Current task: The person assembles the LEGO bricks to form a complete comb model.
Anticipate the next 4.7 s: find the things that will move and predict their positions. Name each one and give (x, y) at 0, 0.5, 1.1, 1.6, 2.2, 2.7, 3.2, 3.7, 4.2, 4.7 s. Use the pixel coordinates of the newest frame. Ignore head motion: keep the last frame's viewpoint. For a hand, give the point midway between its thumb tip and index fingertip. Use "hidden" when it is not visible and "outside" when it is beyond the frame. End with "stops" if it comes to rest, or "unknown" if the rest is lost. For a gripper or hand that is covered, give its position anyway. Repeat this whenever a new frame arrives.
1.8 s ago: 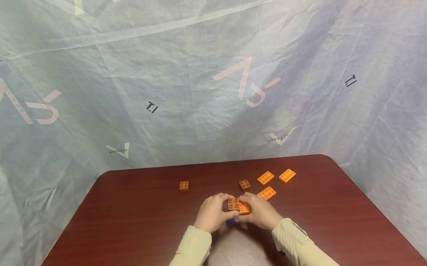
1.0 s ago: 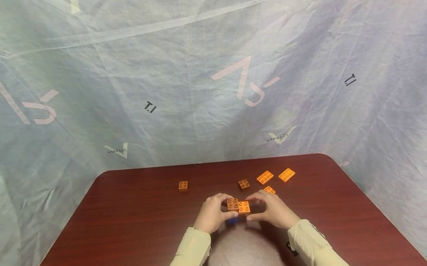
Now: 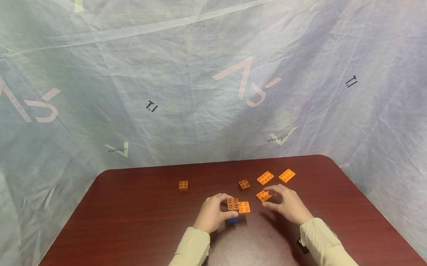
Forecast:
orange 2x4 LEGO plate: (265, 195) (265, 195) (266, 194) (264, 195) (264, 196) (263, 196) (260, 194) (255, 191) (247, 192) (239, 200)
right hand: (264, 198) (269, 196) (269, 195) (269, 198) (266, 199) (265, 198) (263, 196) (258, 192) (249, 194) (242, 202)

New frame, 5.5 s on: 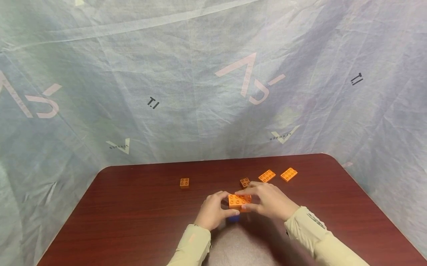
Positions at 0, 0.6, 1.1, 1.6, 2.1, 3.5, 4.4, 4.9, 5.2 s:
right hand: (240, 201) (240, 201) (239, 202) (239, 202) (239, 202) (256, 196) (259, 189) (253, 186) (250, 185)

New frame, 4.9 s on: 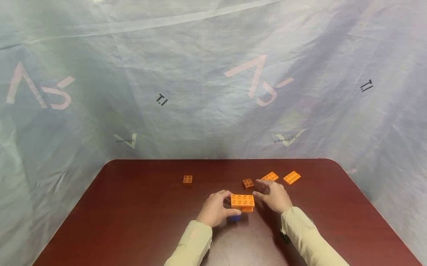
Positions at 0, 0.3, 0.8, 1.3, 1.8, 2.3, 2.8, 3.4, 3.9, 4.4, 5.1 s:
dark orange 2x2 LEGO brick: (248, 183) (248, 183) (248, 183) (248, 183) (248, 184) (248, 183) (249, 182) (249, 180) (246, 177) (240, 180) (239, 191)
right hand: (256, 187) (252, 186) (250, 185) (248, 185) (248, 186) (248, 186) (249, 185) (248, 182) (245, 179) (239, 183) (239, 193)

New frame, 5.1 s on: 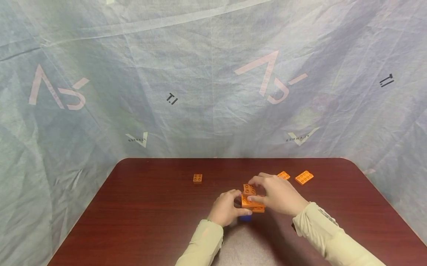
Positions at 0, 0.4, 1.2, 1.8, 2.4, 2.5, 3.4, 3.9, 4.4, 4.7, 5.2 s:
right hand: (249, 193) (248, 197) (248, 200) (247, 198) (248, 200) (248, 200) (246, 199) (246, 199) (246, 199) (256, 193) (280, 185)

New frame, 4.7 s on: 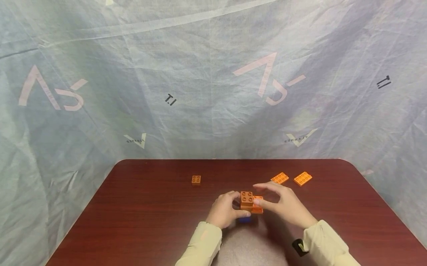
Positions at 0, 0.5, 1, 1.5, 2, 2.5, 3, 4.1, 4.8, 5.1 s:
orange 2x4 LEGO plate: (303, 179) (303, 179) (303, 179) (303, 179) (303, 178) (303, 179) (303, 181) (303, 179) (292, 176) (280, 178)
right hand: (254, 194) (279, 186) (299, 184) (310, 180) (311, 178) (305, 179) (307, 181) (306, 182) (293, 178) (281, 179)

